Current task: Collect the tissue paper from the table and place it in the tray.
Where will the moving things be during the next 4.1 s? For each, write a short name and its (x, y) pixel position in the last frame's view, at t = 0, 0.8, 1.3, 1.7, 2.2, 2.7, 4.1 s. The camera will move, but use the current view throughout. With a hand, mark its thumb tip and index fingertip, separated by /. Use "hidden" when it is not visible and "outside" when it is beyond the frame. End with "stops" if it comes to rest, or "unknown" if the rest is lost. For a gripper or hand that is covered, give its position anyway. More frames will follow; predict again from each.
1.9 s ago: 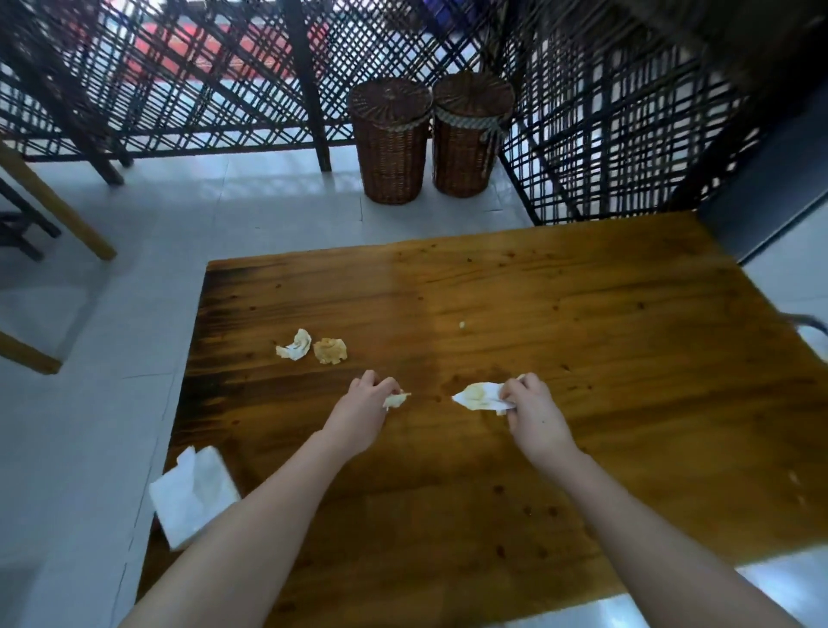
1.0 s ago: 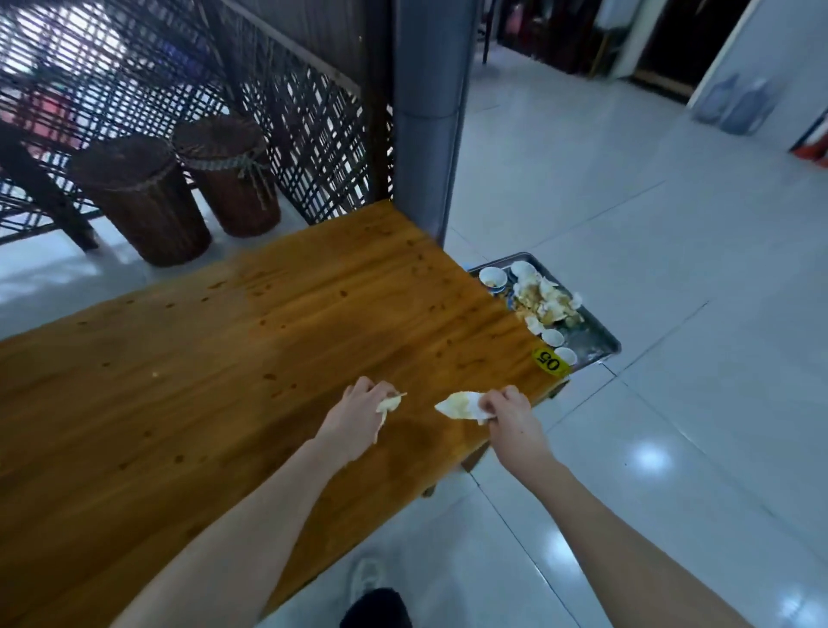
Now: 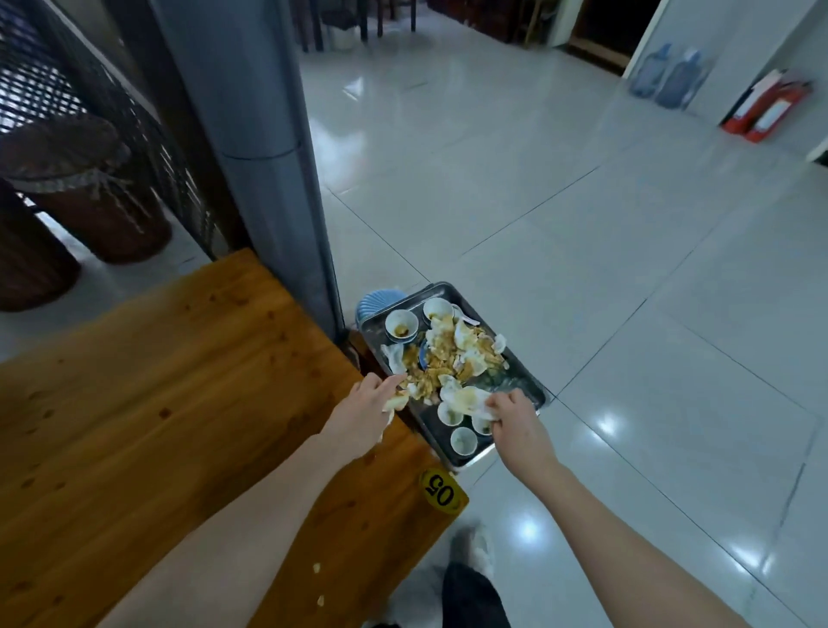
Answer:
small crumpled tissue scrap: (397, 400) (460, 327) hidden hidden hidden hidden hidden
large stained white tissue: (468, 401) (470, 358) (460, 378) stops
left hand: (386, 401)/(404, 365) (456, 329)/(458, 312) (456, 335)/(439, 304) (402, 361)/(388, 333) (290, 522)/(269, 488) outside outside
right hand: (499, 417)/(491, 404) (496, 341)/(482, 331) (494, 334)/(483, 316) (459, 346)/(445, 332) (382, 470)/(363, 451) (329, 578)/(305, 563) (310, 579)/(303, 582)

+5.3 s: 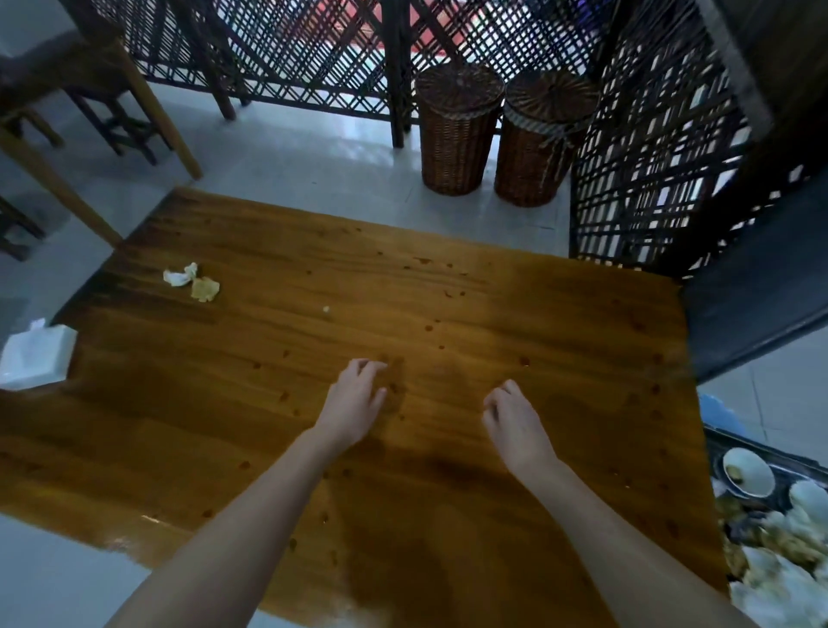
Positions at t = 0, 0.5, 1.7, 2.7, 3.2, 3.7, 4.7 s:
left hand: (384, 384)/(384, 358) (327, 322)/(329, 304) (284, 353)/(305, 342) (90, 320)/(100, 302) (131, 289)/(141, 276) (180, 270)/(189, 267) (166, 295)/(183, 273)
right hand: (487, 405)/(482, 408) (415, 341)/(405, 336) (403, 363)/(392, 360) (176, 329)/(174, 326) (188, 302)/(186, 297) (209, 288)/(203, 289) (202, 315)/(197, 293)

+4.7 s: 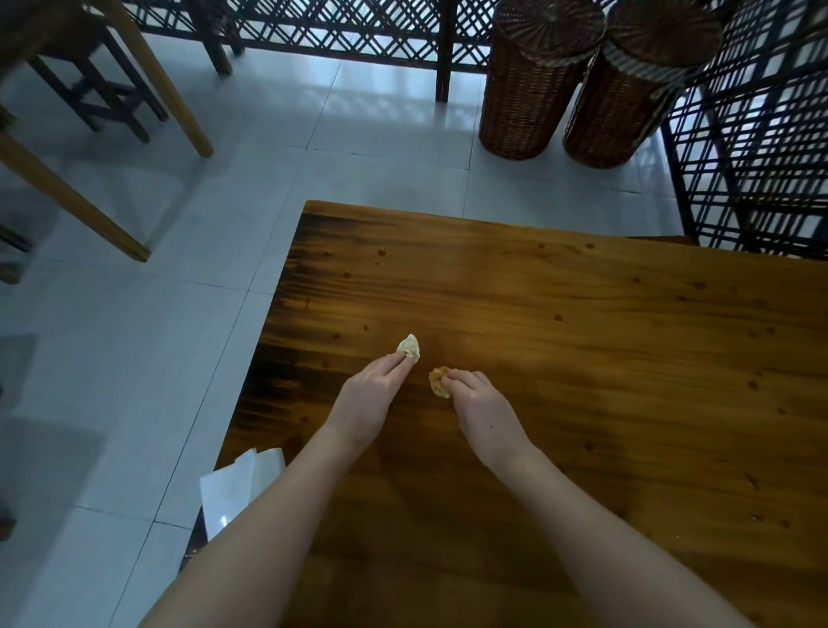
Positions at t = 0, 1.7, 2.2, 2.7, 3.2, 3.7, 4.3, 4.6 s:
crumpled white tissue: (409, 347) hidden hidden outside outside hidden hidden hidden
crumpled brown-stained tissue: (440, 381) hidden hidden outside outside outside hidden hidden

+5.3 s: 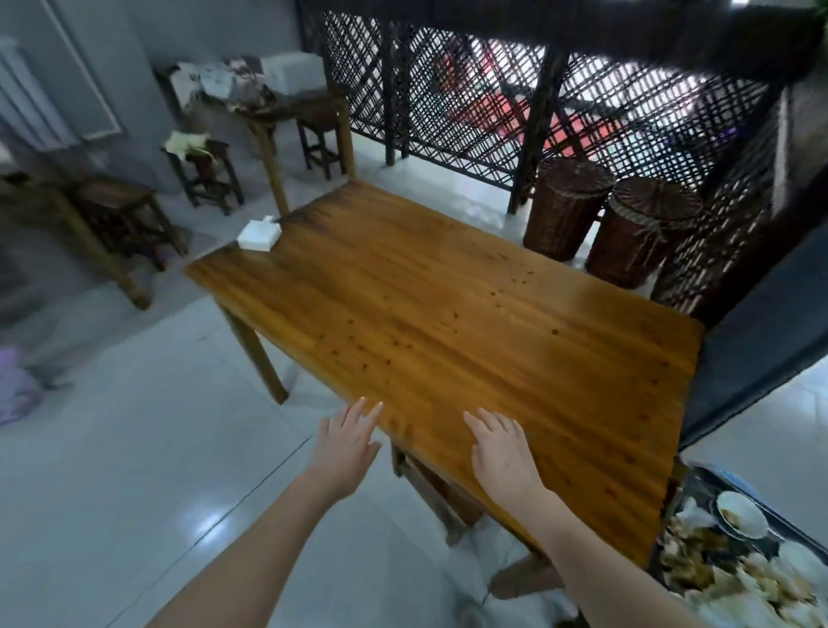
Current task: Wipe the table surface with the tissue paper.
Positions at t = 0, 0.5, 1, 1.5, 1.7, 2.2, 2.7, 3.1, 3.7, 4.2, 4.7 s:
white tissue pack: (259, 234) (259, 234) (259, 234) (259, 234) (259, 234) (259, 234) (259, 234) (259, 234) (246, 218) (254, 228) (262, 244)
clean white tissue sheet: hidden hidden hidden hidden hidden hidden hidden hidden (254, 202) (257, 203) (260, 219)
left hand: (380, 435)/(378, 397) (272, 385)/(265, 354) (211, 333)/(201, 307) (159, 294)/(156, 271) (150, 274)/(150, 253) (176, 253)/(181, 234) (185, 235)/(191, 219) (204, 230)/(211, 216) (234, 241)/(248, 219) (245, 245)/(260, 219) (247, 250)/(265, 229)
right hand: (479, 439)/(465, 403) (373, 358)/(363, 338) (307, 298)/(299, 285) (253, 262)/(252, 250) (227, 247)/(231, 240) (251, 240)/(258, 232) (254, 224)/(262, 217) (259, 222)/(265, 220) (249, 206)/(258, 202) (247, 208)/(256, 205) (255, 223)/(265, 219)

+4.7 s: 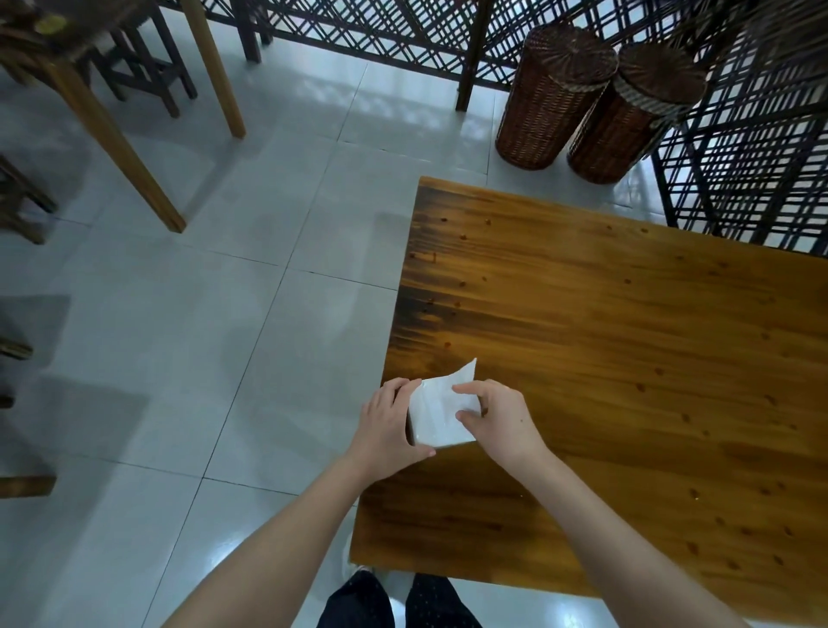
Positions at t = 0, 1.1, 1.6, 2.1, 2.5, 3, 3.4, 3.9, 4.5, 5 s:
white tissue pack: (437, 414) (422, 392) stops
clean white tissue sheet: (452, 391) (506, 463) (496, 485) (485, 483) (479, 490) (447, 517) (505, 520) (463, 527) (473, 514) (506, 498)
left hand: (438, 450)/(419, 382) (418, 444)/(398, 375) (402, 497)/(389, 428) (400, 514)/(393, 454) (403, 516)/(408, 451) (393, 533)/(410, 456) stops
right hand: (459, 411)/(453, 384) (544, 470)/(539, 441) (512, 489)/(509, 454) (489, 503)/(487, 462) (485, 511)/(475, 479) (445, 523)/(438, 521) (509, 508)/(504, 505) (465, 520)/(456, 517) (485, 504)/(473, 503) (518, 495)/(516, 481)

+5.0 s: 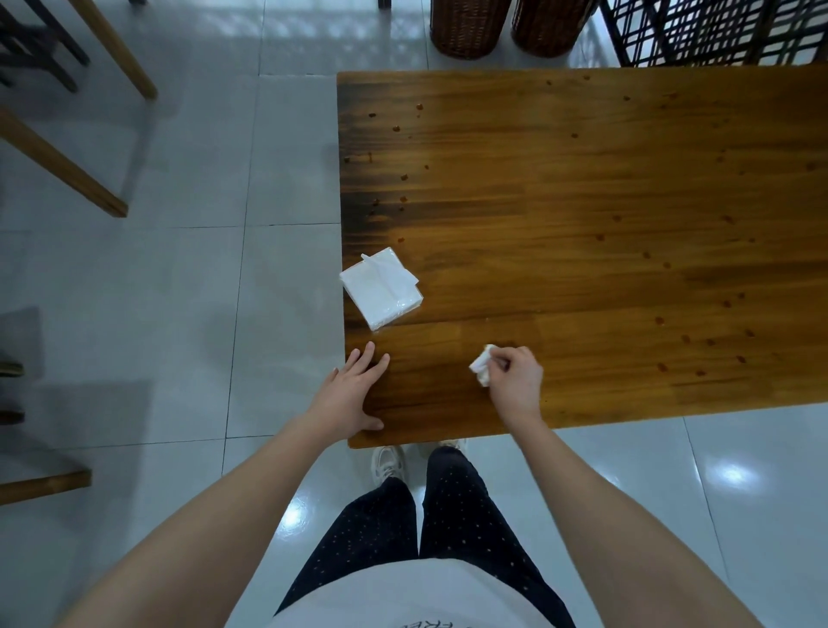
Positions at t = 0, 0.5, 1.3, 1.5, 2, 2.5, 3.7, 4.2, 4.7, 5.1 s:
clean white tissue sheet: (484, 365) (413, 380) (460, 405) (506, 393) (438, 381) (501, 330) (460, 268) (416, 228) (400, 242) (422, 212)
left hand: (384, 420)/(385, 350) (384, 420)/(386, 350) (384, 420)/(384, 350) (385, 421)/(384, 350) (382, 418)/(383, 353) (375, 393)/(370, 340) (323, 298)/(317, 253) (319, 275)/(319, 234) (342, 264)/(339, 218) (355, 259)/(348, 210)
right hand: (494, 359)/(492, 349) (419, 372)/(411, 362) (462, 408)/(452, 399) (512, 392)/(504, 381) (438, 375)/(431, 369) (516, 318)/(514, 313) (469, 257)/(467, 254) (420, 217)/(418, 212) (404, 239)/(397, 237) (426, 201)/(429, 197)

